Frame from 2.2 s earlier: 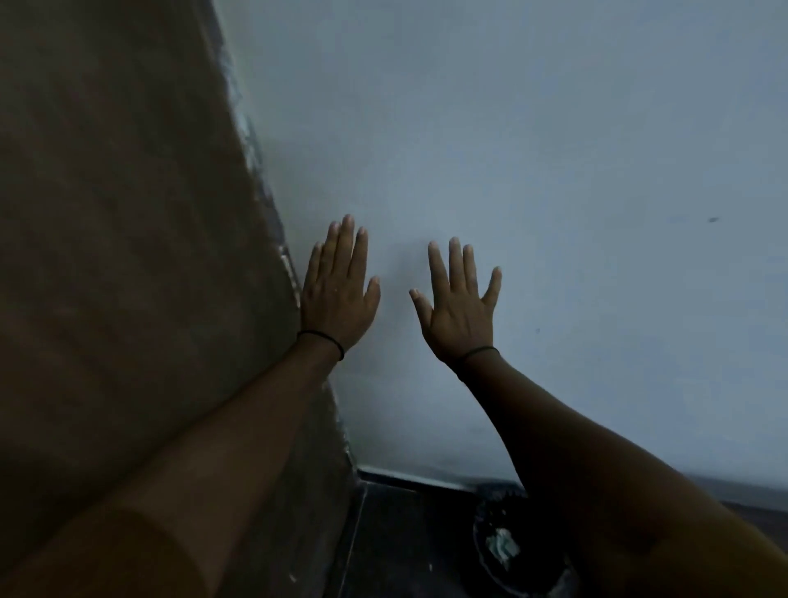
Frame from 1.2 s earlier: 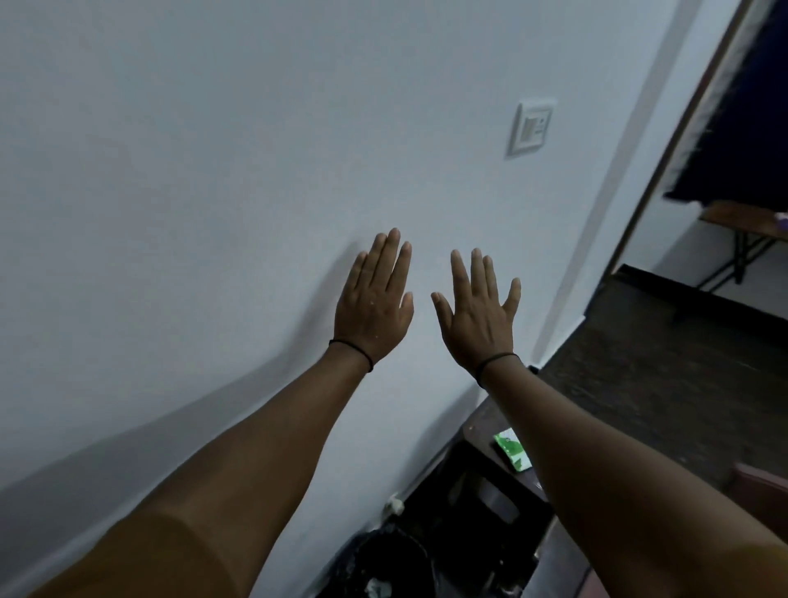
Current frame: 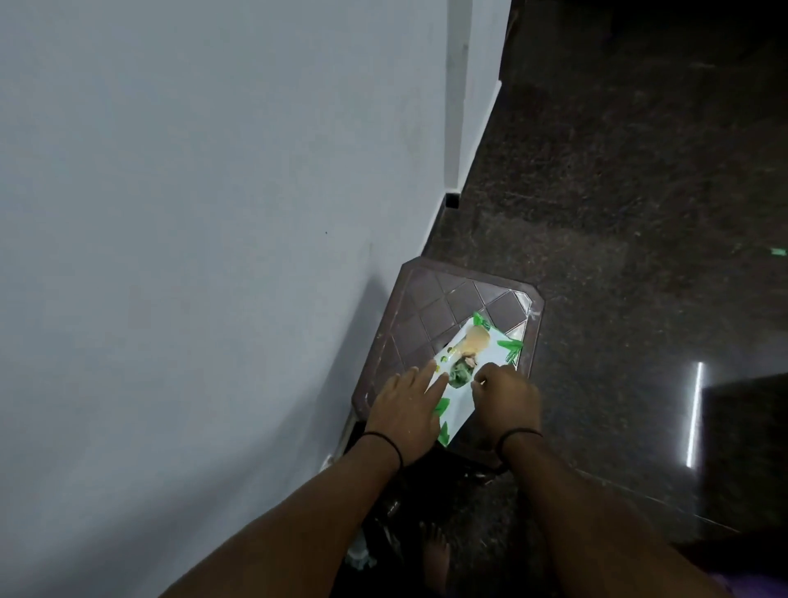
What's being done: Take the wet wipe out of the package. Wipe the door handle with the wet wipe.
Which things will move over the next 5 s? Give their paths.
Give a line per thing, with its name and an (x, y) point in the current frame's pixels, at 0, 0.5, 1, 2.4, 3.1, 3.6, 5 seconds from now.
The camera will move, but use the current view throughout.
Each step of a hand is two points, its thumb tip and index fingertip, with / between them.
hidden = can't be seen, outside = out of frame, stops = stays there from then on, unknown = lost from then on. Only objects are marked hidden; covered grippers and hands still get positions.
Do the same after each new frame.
green wet wipe: (462, 371) (462, 370) (444, 364) hidden hidden hidden hidden
left hand: (435, 413)/(443, 373) (445, 409)/(452, 372) (430, 360)/(439, 376) unknown
right hand: (477, 378)/(479, 380) (463, 367)/(466, 374) (451, 362)/(449, 358) unknown

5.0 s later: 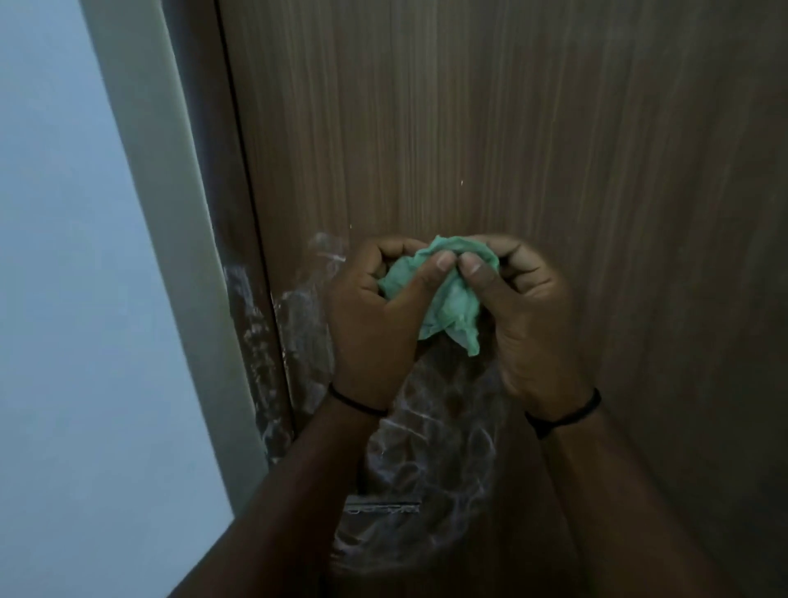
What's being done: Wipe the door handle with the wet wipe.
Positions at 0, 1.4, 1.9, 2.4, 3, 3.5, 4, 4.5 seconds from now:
green wet wipe: (443, 290) (360, 512) (319, 519) (353, 461) (331, 437) (333, 437) (323, 439) (327, 444)
left hand: (438, 251)/(422, 248) (333, 488)/(335, 490) (327, 527)/(312, 518) (297, 474)/(298, 474) (299, 457)/(302, 439) (316, 449)/(320, 433) (309, 455)/(307, 423) (308, 454)/(316, 435)
right hand: (467, 257)/(458, 245) (363, 504)/(356, 483) (347, 524)/(319, 481) (367, 458)/(362, 445) (345, 433)/(336, 419) (344, 432)/(331, 420) (335, 439)/(320, 428) (331, 450)/(327, 430)

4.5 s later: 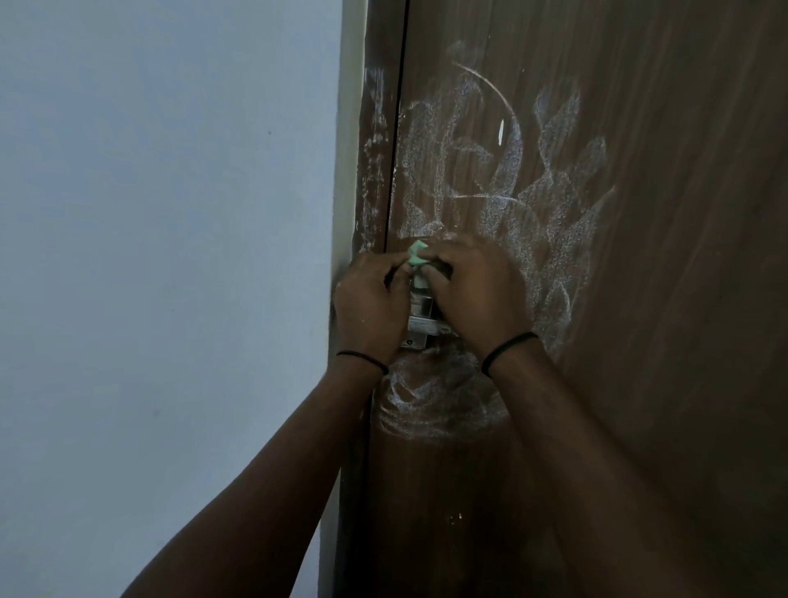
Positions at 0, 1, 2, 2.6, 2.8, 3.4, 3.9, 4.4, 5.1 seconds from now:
green wet wipe: (419, 260) (427, 263) (430, 288) (429, 287) (426, 306) (425, 302) (413, 260) (412, 261) (407, 278)
left hand: (401, 265)/(409, 253) (390, 265)/(392, 244) (392, 273)/(401, 261) (390, 276)/(399, 263) (389, 277)/(397, 263) (388, 281)/(397, 263) (404, 266)/(397, 235) (402, 261)/(401, 251) (395, 283)/(396, 281)
right hand: (423, 265)/(420, 249) (436, 252)/(434, 250) (442, 271)/(440, 289) (446, 269)/(443, 283) (442, 300)/(440, 309) (443, 293)/(441, 306) (427, 259)/(406, 247) (426, 254)/(414, 256) (454, 253)/(443, 248)

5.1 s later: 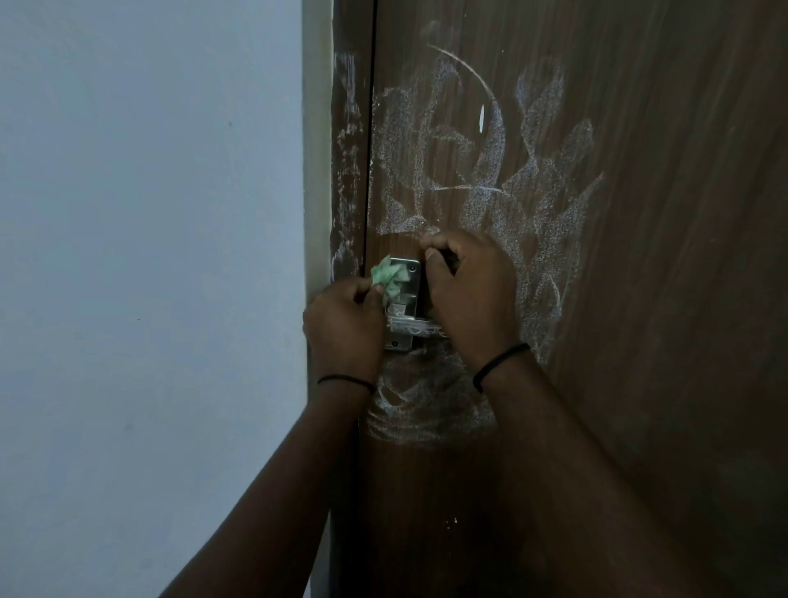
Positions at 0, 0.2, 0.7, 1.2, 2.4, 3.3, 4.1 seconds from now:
green wet wipe: (389, 277) (386, 294) (389, 280) (375, 324) (401, 351) stops
left hand: (376, 283)/(377, 281) (374, 299)/(376, 301) (375, 291)/(375, 284) (370, 339)/(370, 334) (396, 361)/(413, 365) (371, 353)/(369, 337) (373, 357)/(382, 345)
right hand: (436, 249)/(425, 244) (437, 248)/(426, 241) (438, 245)/(428, 240) (452, 291)/(444, 276) (406, 356)/(409, 362) (419, 346)/(415, 349) (419, 345)/(420, 349)

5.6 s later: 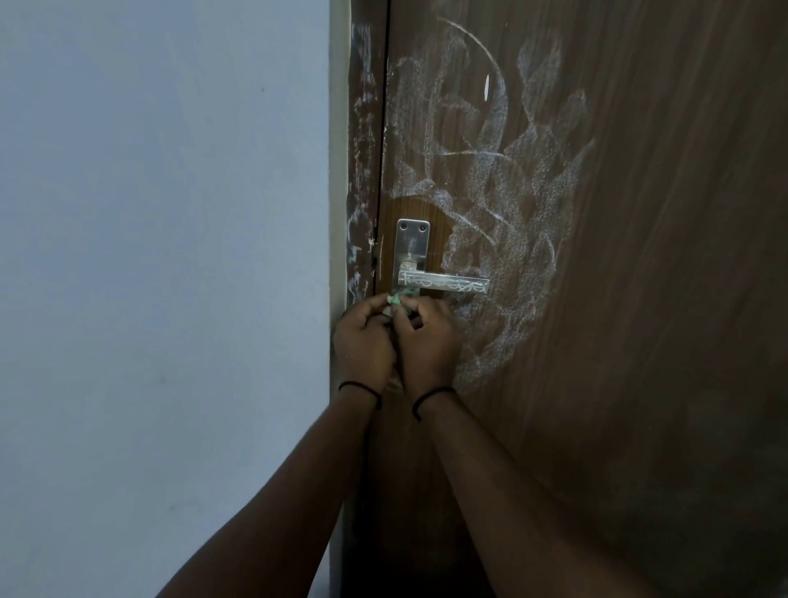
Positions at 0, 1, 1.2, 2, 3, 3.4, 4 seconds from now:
green wet wipe: (398, 301) (413, 300) (411, 302) (409, 297) (420, 236) (413, 241) (398, 244)
left hand: (379, 320)/(393, 295) (366, 304)/(371, 280) (364, 302)/(370, 281) (364, 286)/(377, 281) (350, 268)/(378, 263) (349, 259)/(377, 253) (349, 255)/(379, 253)
right hand: (401, 309)/(402, 304) (424, 294)/(424, 301) (407, 308)/(412, 310) (405, 304)/(406, 310) (417, 251)/(426, 239) (419, 245)/(416, 247) (406, 247)/(401, 252)

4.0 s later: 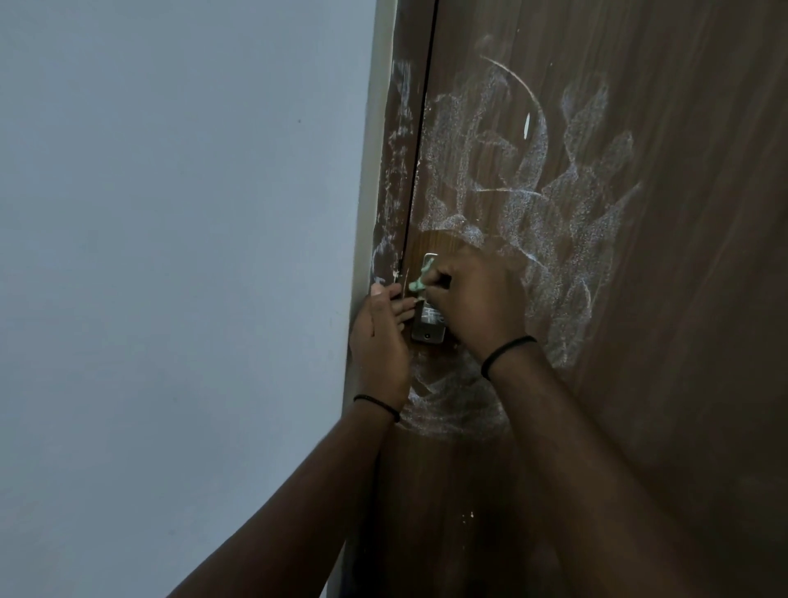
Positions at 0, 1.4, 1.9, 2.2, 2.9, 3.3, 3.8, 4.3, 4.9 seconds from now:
green wet wipe: (424, 279) (423, 249) (456, 260) (452, 280) (404, 277) (444, 241) (425, 297) (429, 309) (439, 315)
left hand: (372, 287)/(403, 286) (379, 294)/(403, 286) (383, 294)/(407, 288) (382, 290)/(407, 286) (380, 289)/(400, 283) (378, 293)/(400, 288) (381, 295)/(400, 288) stops
right hand: (431, 282)/(426, 287) (449, 260)/(420, 253) (462, 253)/(461, 263) (454, 265)/(457, 279) (413, 274)/(407, 279) (453, 246)/(449, 230) (438, 297)/(427, 295) (445, 295)/(418, 301) (445, 297)/(418, 301)

